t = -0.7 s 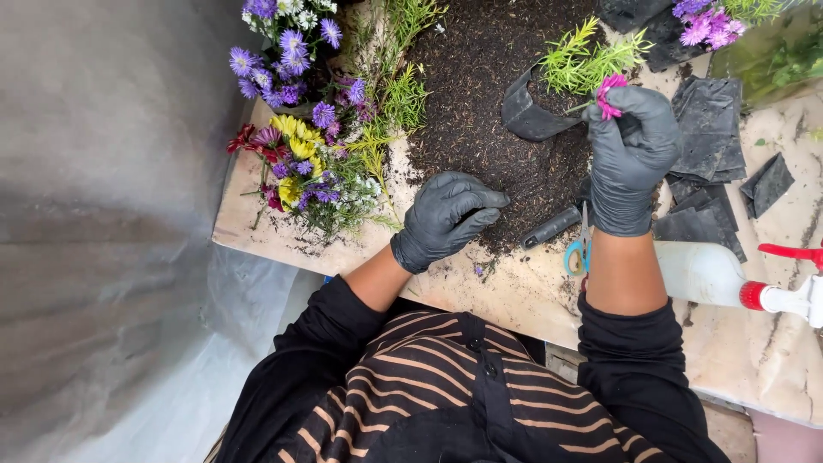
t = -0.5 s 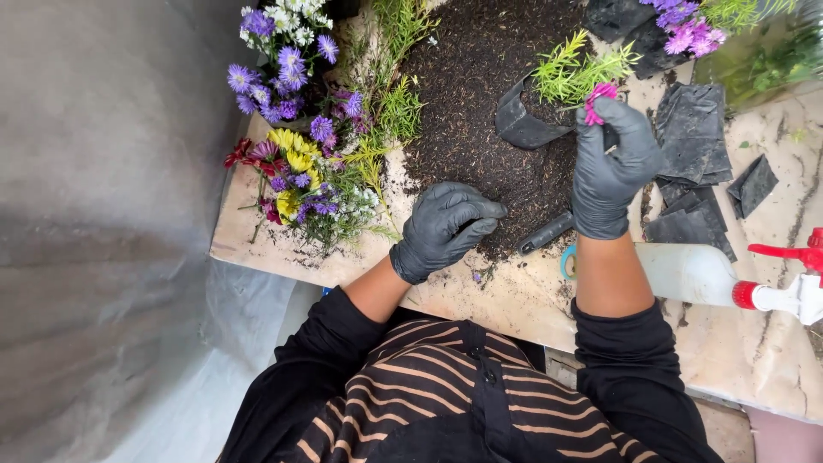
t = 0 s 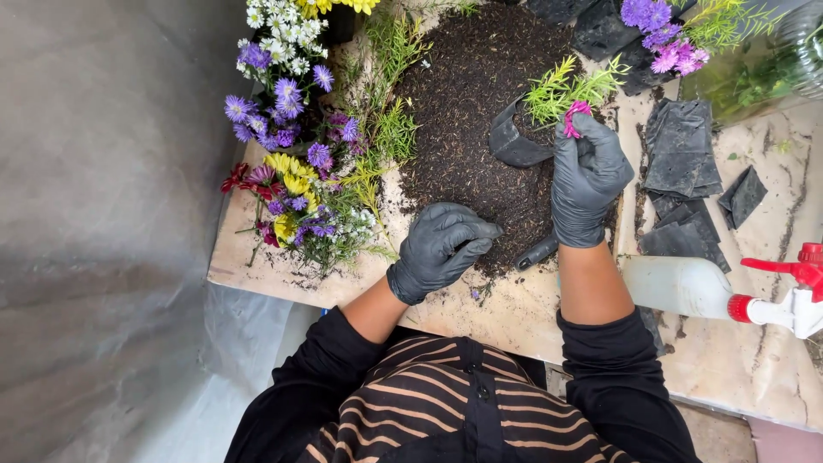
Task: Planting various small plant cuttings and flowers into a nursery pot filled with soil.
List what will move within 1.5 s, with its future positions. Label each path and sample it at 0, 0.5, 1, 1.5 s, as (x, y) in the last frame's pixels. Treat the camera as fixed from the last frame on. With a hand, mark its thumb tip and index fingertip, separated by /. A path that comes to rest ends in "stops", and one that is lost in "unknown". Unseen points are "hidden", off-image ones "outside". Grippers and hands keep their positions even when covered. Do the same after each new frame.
right hand: (563, 124)/(582, 121) (559, 121)/(571, 118) (553, 119)/(564, 113) (551, 122)/(560, 117)

